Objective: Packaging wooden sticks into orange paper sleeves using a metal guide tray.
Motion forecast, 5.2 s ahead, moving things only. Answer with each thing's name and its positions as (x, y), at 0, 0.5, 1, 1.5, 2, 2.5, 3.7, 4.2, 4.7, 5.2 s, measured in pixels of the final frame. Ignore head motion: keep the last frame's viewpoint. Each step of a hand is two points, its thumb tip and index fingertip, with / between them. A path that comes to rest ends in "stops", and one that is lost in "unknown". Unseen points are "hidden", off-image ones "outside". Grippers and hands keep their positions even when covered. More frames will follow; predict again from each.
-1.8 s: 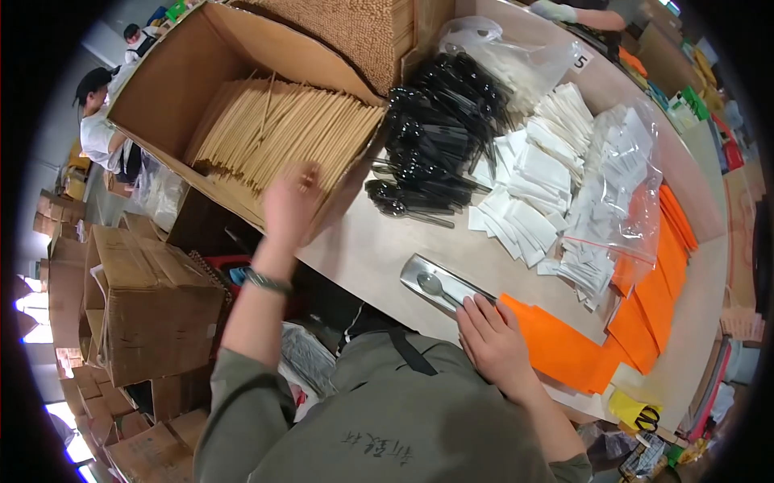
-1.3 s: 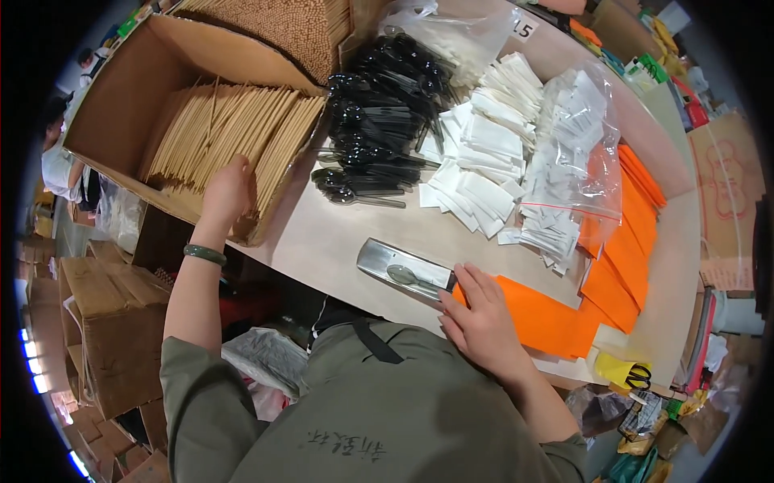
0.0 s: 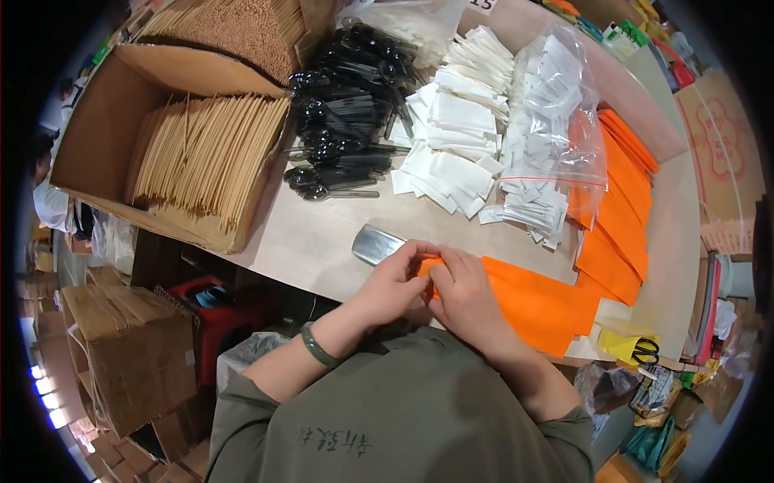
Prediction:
metal guide tray: (387, 249) (424, 234) (425, 242) (410, 282) (393, 277) stops
orange paper sleeve: (518, 302) (624, 273) (619, 275) (619, 275) hidden hidden hidden hidden hidden hidden
orange paper sleeve: hidden (526, 294) (544, 302) (513, 299) stops
dark plastic spoon: hidden hidden hidden hidden hidden (356, 191) (374, 231) (345, 220) (359, 235) (402, 279)
white napkin and packet: hidden hidden hidden hidden hidden (466, 185) (398, 247) (389, 279) (396, 270) (411, 268)
left hand: (437, 279)/(437, 256) (383, 280)/(380, 245) (391, 290)/(387, 260) (394, 302)/(412, 259) (305, 245)/(307, 233) (343, 203)/(340, 195) (362, 245)/(363, 241) (333, 236)/(337, 234) (350, 244)/(350, 242) (389, 278)/(391, 266)
right hand: (428, 296)/(431, 269) (555, 258)/(570, 246) (470, 292)/(489, 292) (476, 225)/(479, 226) (541, 247)/(542, 244) (476, 185)/(478, 185) (413, 268)/(421, 265) (428, 287)/(432, 286) (429, 269)/(432, 268) (425, 309)/(413, 288)

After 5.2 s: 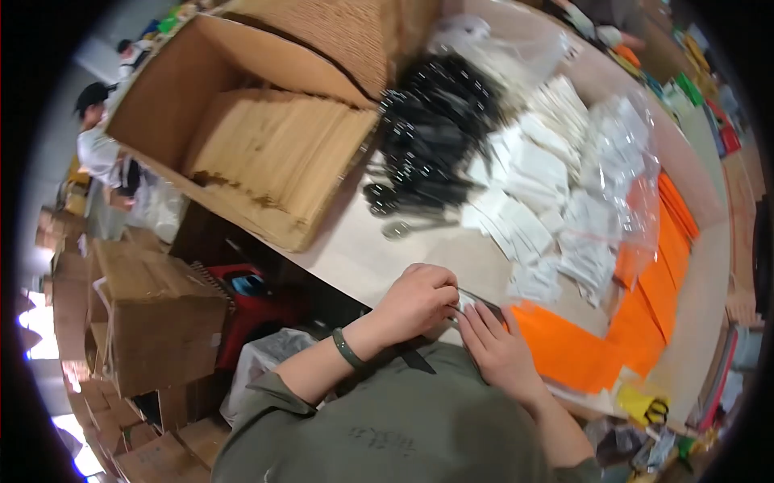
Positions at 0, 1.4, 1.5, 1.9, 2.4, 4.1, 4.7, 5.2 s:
metal guide tray: (476, 304) (476, 304) (476, 304) (476, 304) (507, 289) (443, 293) stops
orange paper sleeve: (556, 348) (556, 348) (556, 349) (563, 354) (648, 344) hidden hidden hidden
dark plastic spoon: hidden hidden hidden hidden hidden hidden (423, 228) (402, 244)
white napkin and packet: hidden hidden hidden hidden hidden (524, 228) (518, 234) (466, 260)
left hand: (443, 308)/(448, 297) (444, 290)/(434, 274) (444, 279)/(431, 260) (490, 330)/(494, 301) (449, 332)/(446, 306) (416, 242)/(419, 233) (412, 238)/(412, 234) (386, 249)/(387, 243)
right hand: (470, 342)/(465, 320) (474, 343)/(475, 320) (479, 342)/(494, 319) (485, 342)/(498, 319) (585, 333)/(599, 322) (530, 251)/(536, 246) (507, 273)/(513, 268) (471, 291)/(480, 288)

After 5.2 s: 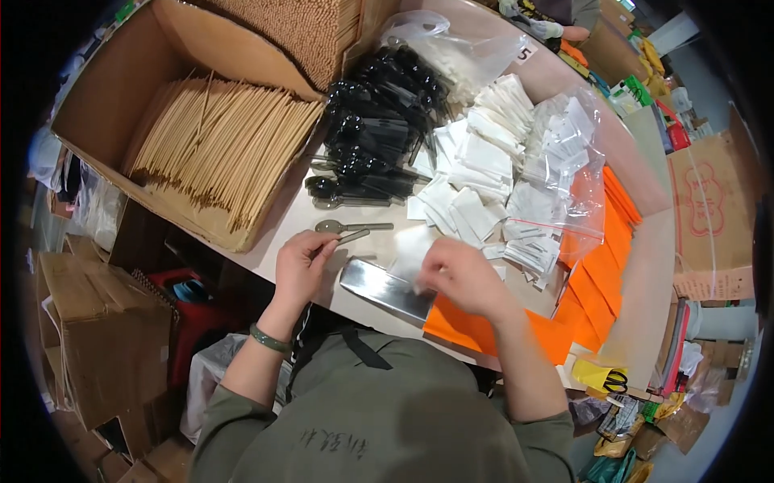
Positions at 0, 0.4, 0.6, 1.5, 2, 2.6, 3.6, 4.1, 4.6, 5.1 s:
metal guide tray: (387, 291) (387, 291) (387, 291) (387, 291) (387, 291) (387, 291) (446, 280) (436, 279) (422, 310) (404, 299)
orange paper sleeve: (486, 331) (486, 331) (486, 331) (486, 331) (486, 331) (529, 327) (603, 306) (603, 306) hidden hidden
orange paper sleeve: hidden hidden hidden hidden hidden hidden (513, 326) (529, 331) (513, 326) (513, 326)
pair of wooden sticks: hidden hidden hidden hidden (360, 206) (401, 283) hidden hidden hidden hidden
dark plastic spoon: (347, 239) (359, 259) (375, 275) (395, 291) (395, 291) (404, 298) hidden hidden hidden hidden
white napkin and packet: (414, 251) (379, 286) (406, 279) (408, 280) (408, 280) hidden hidden hidden hidden hidden
left hand: (331, 245)/(332, 239) (345, 266)/(343, 264) (362, 275)/(359, 269) (249, 194)/(246, 190) (312, 251)/(317, 244) (388, 288)/(385, 269) (404, 328)/(395, 303) (385, 305)/(388, 277) (394, 326)/(412, 284) (333, 254)/(335, 235)
right hand: (422, 282)/(430, 279) (393, 305)/(403, 295) (410, 299)/(422, 283) (426, 331)/(423, 306) (433, 327)/(428, 309) (424, 329)/(430, 303) (544, 308)/(556, 298) (455, 318)/(473, 323) (442, 290)/(447, 287) (484, 273)/(489, 268)

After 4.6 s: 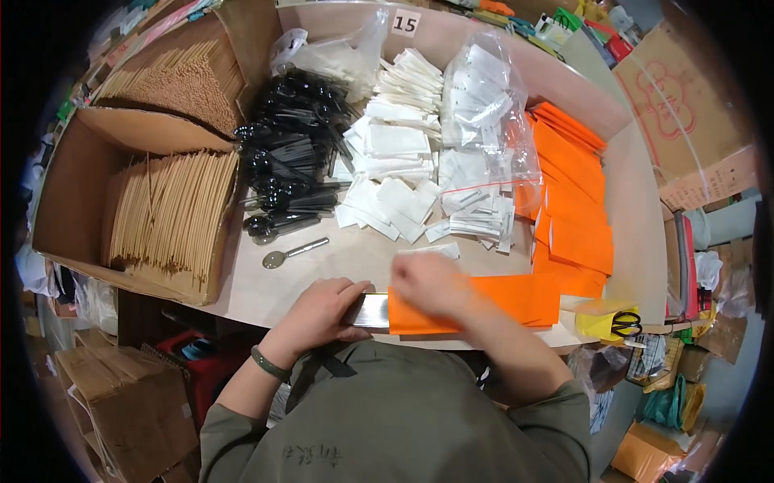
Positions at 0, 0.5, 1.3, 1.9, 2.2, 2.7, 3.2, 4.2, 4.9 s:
metal guide tray: (369, 310) (341, 306) (341, 306) (341, 306) (341, 306) (341, 306) (341, 306) (341, 306) (394, 287)
orange paper sleeve: (472, 303) (472, 303) (472, 303) (472, 303) (472, 303) (472, 303) (472, 303) (469, 307) (545, 272)
pair of wooden sticks: hidden hidden hidden hidden hidden hidden (226, 258) (357, 277) hidden
dark plastic spoon: (291, 252) (296, 249) (302, 246) (313, 292) (325, 299) (346, 310) (346, 310) (360, 296) hidden
white napkin and packet: hidden (430, 229) (340, 300) (338, 310) (354, 299) (354, 299) (354, 299) (364, 290) hidden
left hand: (360, 331)/(365, 286) (287, 279)/(283, 262) (302, 260)/(294, 255) (308, 297)/(305, 294) (347, 303)/(341, 295) (196, 250)/(194, 251) (255, 275)/(257, 273) (339, 284)/(315, 266) (353, 314)/(347, 289)
right hand: (397, 283)/(404, 279) (440, 253)/(445, 247) (375, 300)/(383, 293) (362, 317)/(364, 294) (383, 331)/(367, 313) (370, 338)/(363, 317) (395, 328)/(378, 313) (399, 320)/(399, 292) (454, 281)/(472, 267)

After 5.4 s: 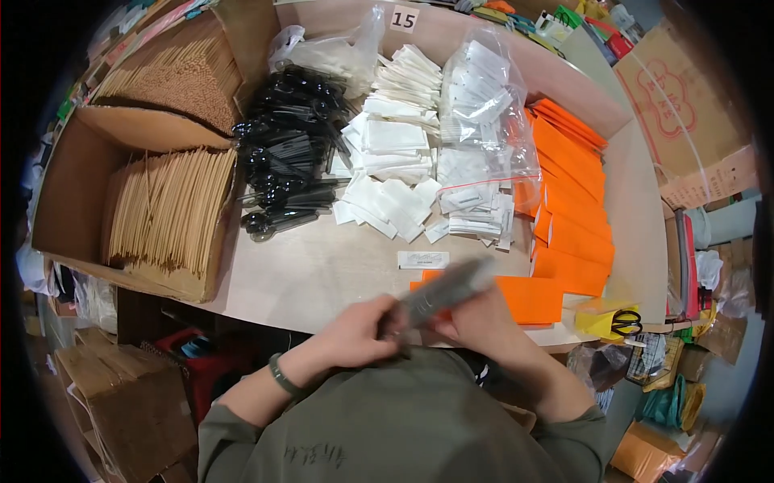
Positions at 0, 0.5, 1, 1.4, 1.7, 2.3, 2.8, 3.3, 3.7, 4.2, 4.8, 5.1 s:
metal guide tray: (438, 296) (378, 310) (349, 305) (333, 294) (333, 294) (333, 294) (333, 294) (333, 294) (333, 294) (333, 294) (333, 294) (360, 300)
orange paper sleeve: (505, 299) (492, 296) (450, 301) (450, 301) (450, 301) (450, 301) (450, 301) (450, 301) (450, 301) (450, 301) (452, 304) (476, 302)
pair of wooden sticks: hidden hidden hidden hidden hidden hidden hidden hidden (187, 229) (330, 283) (364, 277) hidden
dark plastic spoon: hidden hidden hidden (299, 227) (299, 233) (326, 263) (333, 279) (341, 297) (341, 297) (341, 297) (358, 299) hidden
white napkin and packet: hidden hidden hidden (414, 200) (400, 210) (342, 299) (352, 288) (352, 288) (352, 288) (352, 288) hidden hidden
left hand: (394, 347)/(398, 315) (340, 331)/(343, 294) (325, 302)/(317, 271) (297, 239)/(295, 232) (298, 248)/(291, 241) (325, 277)/(324, 268) (349, 311)/(359, 296) (206, 240)/(195, 230) (186, 243)/(181, 236) (274, 284)/(272, 283) (356, 292)/(348, 270) (360, 307)/(345, 255)
right hand: (424, 309)/(441, 290) (413, 302)/(421, 302) (472, 208)/(470, 197) (417, 205)/(425, 196) (412, 212)/(420, 202) (360, 311)/(360, 298) (388, 330)/(375, 304) (396, 320)/(383, 307) (392, 318)/(378, 304) (397, 320)/(381, 305) (391, 320)/(392, 296) (401, 320)/(397, 301)

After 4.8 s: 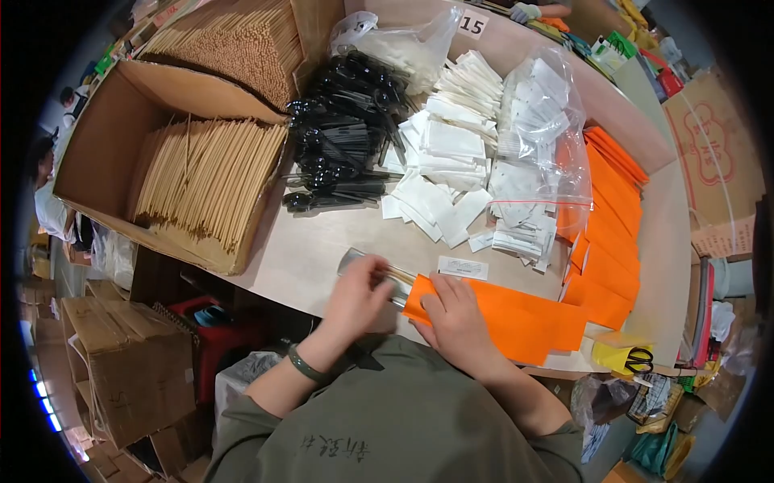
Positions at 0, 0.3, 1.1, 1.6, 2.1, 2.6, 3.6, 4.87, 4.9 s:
metal guide tray: (385, 280) (402, 301) (447, 272) (395, 312) (381, 300) stops
orange paper sleeve: (493, 319) (516, 320) (600, 304) (600, 304) hidden hidden hidden hidden hidden
orange paper sleeve: hidden hidden (552, 324) (520, 318) (497, 319) stops
pair of wooden sticks: hidden hidden hidden hidden hidden hidden hidden (239, 201) (277, 196)
dark plastic spoon: hidden hidden hidden hidden hidden hidden (366, 269) (374, 299) (374, 299)
bunch of dark plastic spoons: hidden hidden hidden hidden (328, 200) (351, 194) (333, 234) stops
white napkin and packet: hidden hidden hidden hidden (464, 257) (450, 216) (392, 294) stops
left hand: (390, 290)/(385, 267) (394, 306)/(389, 252) (405, 325)/(400, 298) (369, 323)/(388, 287) (322, 254)/(321, 234) (339, 204)/(336, 194) (342, 266)/(341, 259) (240, 230)/(244, 226) (262, 241)/(270, 237)
right hand: (420, 322)/(426, 300) (431, 324)/(432, 306) (458, 313)/(478, 306) (419, 316)/(427, 313) (469, 261)/(472, 250) (450, 234)/(454, 231) (428, 303)/(430, 277) (423, 336)/(413, 312) (426, 336)/(416, 313)

